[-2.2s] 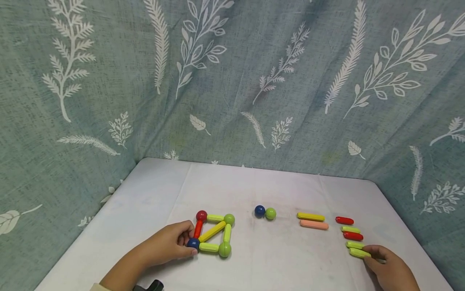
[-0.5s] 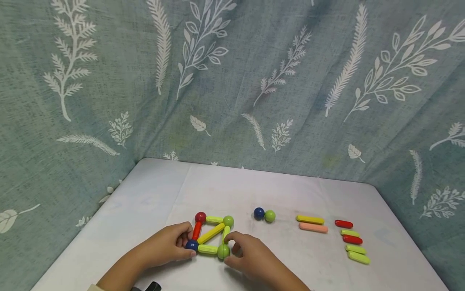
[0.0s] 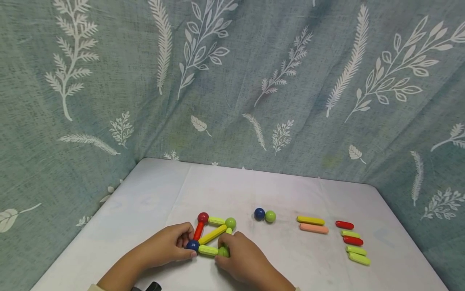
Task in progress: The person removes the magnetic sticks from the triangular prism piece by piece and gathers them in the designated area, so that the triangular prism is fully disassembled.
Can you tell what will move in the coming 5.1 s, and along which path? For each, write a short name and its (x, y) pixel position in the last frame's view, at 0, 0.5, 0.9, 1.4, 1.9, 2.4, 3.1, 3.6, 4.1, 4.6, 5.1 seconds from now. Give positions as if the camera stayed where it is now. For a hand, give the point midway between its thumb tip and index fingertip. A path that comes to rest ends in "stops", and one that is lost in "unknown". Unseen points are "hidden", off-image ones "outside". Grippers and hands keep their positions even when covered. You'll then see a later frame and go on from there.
green magnetic ball: (224, 253) (225, 252) (227, 250) (230, 246) (231, 251) (240, 247) (255, 232) (257, 229) stops
right hand: (208, 254) (212, 256) (213, 255) (215, 253) (214, 249) (225, 244) (243, 231) (245, 229) (224, 232) (220, 230) (220, 232)

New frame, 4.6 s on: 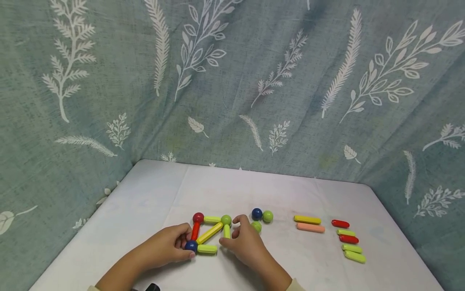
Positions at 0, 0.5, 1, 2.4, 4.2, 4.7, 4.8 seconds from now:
short light green magnetic stick: (227, 233) (228, 232) (225, 236) (307, 236) hidden (356, 262) (356, 262)
right hand: (218, 231) (217, 232) (218, 236) (298, 233) unknown

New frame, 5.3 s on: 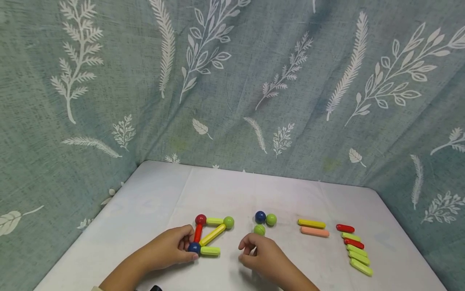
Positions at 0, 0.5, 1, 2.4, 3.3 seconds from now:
short light green magnetic stick: (211, 251) (210, 251) (209, 247) (239, 251) (300, 252)
right hand: (230, 254) (204, 256) (200, 247) (230, 250) (291, 252)

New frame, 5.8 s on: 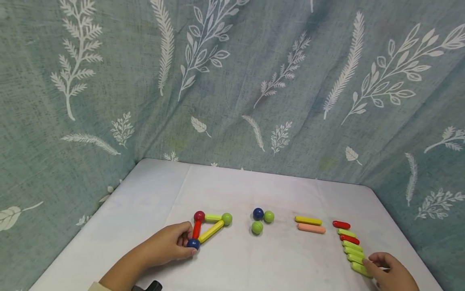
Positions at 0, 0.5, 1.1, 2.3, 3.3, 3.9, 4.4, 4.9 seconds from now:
green magnetic ball: (227, 218) (227, 218) (227, 218) (225, 219) (226, 222) (228, 218) (251, 215) (272, 222)
right hand: (355, 260) (297, 253) (242, 241) (213, 220) (213, 222) (215, 215) (238, 212) (259, 220)

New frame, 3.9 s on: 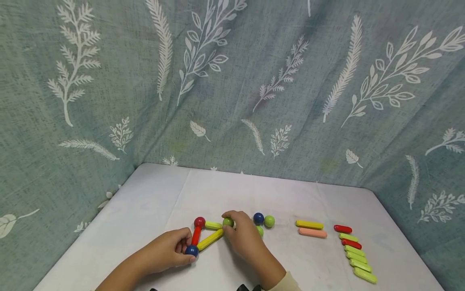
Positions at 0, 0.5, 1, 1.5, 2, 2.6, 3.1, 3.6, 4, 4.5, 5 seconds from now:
green magnetic ball: (228, 223) (251, 219) (272, 226) (271, 233) stops
right hand: (214, 220) (238, 217) (260, 224) (259, 231) (259, 231) (257, 225) (221, 237) (207, 240) (206, 240) (210, 245) (209, 243)

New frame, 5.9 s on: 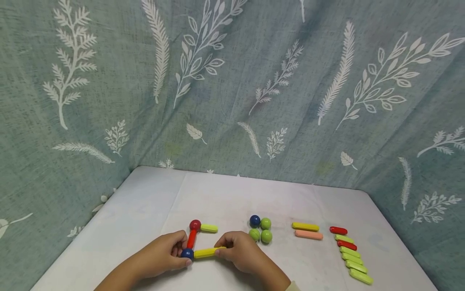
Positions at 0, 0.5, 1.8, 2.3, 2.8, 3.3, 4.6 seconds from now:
long yellow magnetic stick: (209, 252) (210, 254) (225, 254) (258, 248) (295, 241) (304, 243) (315, 245)
magnetic stick frame with red and blue balls: (193, 236) (193, 236) (195, 237) (196, 237) (196, 236) (196, 236) (203, 243)
right hand: (207, 252) (207, 253) (222, 253) (254, 246) (288, 238) (300, 242) (270, 238)

